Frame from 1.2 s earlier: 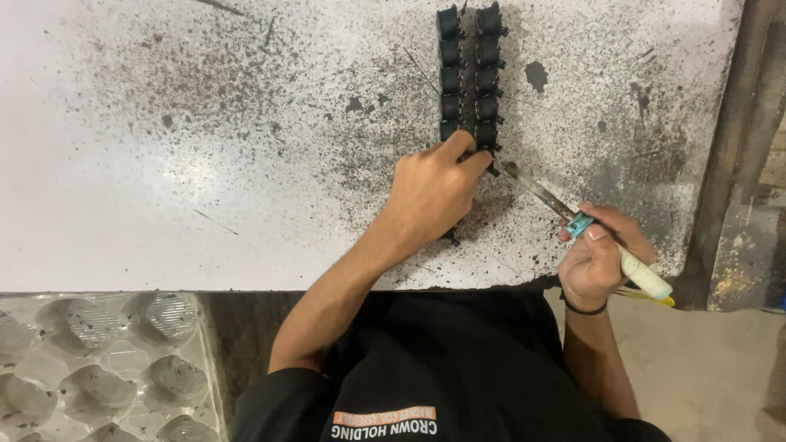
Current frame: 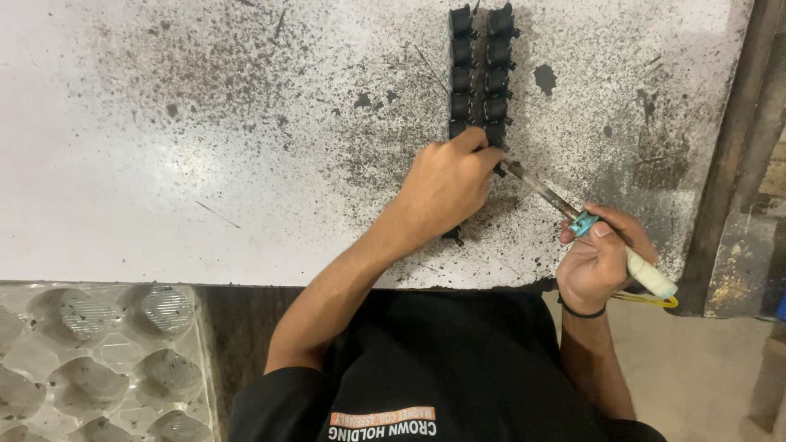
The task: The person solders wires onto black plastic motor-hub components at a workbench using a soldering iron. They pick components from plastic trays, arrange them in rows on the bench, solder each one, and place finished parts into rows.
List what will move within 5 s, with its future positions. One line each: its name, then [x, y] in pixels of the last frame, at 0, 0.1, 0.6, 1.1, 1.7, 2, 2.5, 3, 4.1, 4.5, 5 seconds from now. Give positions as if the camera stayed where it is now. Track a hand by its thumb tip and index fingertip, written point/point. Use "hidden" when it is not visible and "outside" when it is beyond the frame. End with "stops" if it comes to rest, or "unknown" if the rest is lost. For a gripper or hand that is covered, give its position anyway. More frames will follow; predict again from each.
soldering iron with teal collar: [586, 225] [585, 225] [592, 228] [594, 228] [763, 321] [768, 317] [777, 254] stops
soldering iron with cream taped handle: hidden hidden hidden hidden outside outside outside outside [607, 253] [598, 266] [596, 262]
short piece of solder wire: hidden hidden hidden hidden hidden hidden [543, 367] [553, 346] [517, 226] [505, 185] hidden
left hand: [480, 169]/[494, 157] [481, 168]/[489, 159] [479, 168]/[492, 158] [475, 165]/[488, 154] [354, 277]/[355, 282] [350, 314]/[344, 317] [528, 351]/[544, 354] [543, 341]/[559, 342] [473, 181]/[501, 176] [474, 199]/[488, 179] [485, 204]/[490, 191]
right hand: [604, 227]/[593, 213] [604, 230]/[595, 215] [609, 237]/[598, 218] [610, 236]/[604, 216] outside/[763, 316] [783, 338]/[761, 316] outside [780, 336]/outside [623, 274]/[624, 246] [602, 283]/[618, 261] [597, 278]/[614, 256]

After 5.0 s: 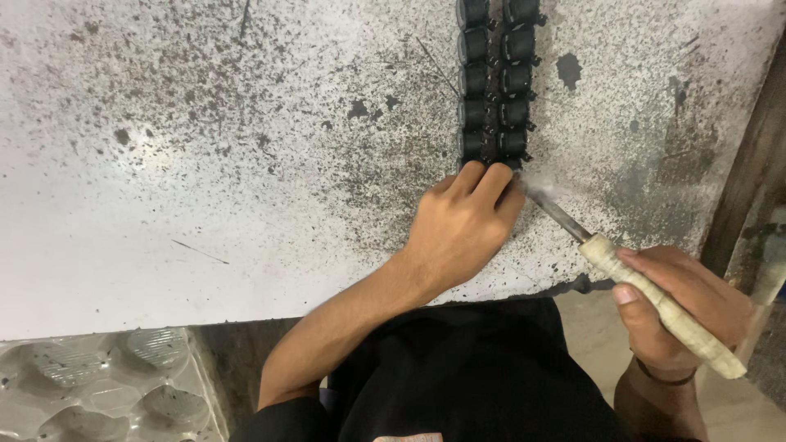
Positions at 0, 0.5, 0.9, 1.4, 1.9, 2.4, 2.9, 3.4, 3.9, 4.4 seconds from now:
soldering iron with cream taped handle: [618, 266] [620, 264] [638, 241] [630, 236] [656, 220] [635, 197] [636, 191] [658, 173] [646, 157] [643, 147]
left hand: [495, 204]/[500, 190] [507, 197]/[513, 183] [495, 160]/[519, 132] [504, 173]/[508, 161] [491, 164]/[516, 147] [493, 149]/[511, 125] [501, 143]/[511, 127] [505, 111]/[527, 99] [491, 102]/[510, 87] [500, 103]/[515, 79]
right hand: [616, 279]/[631, 253] [617, 274]/[631, 248] [651, 259]/[659, 229] [632, 245]/[644, 219] [671, 233]/[667, 204] [649, 214]/[652, 190] [631, 194]/[645, 167] [673, 174]/[666, 155] [654, 156]/[652, 138] [637, 142]/[642, 121]

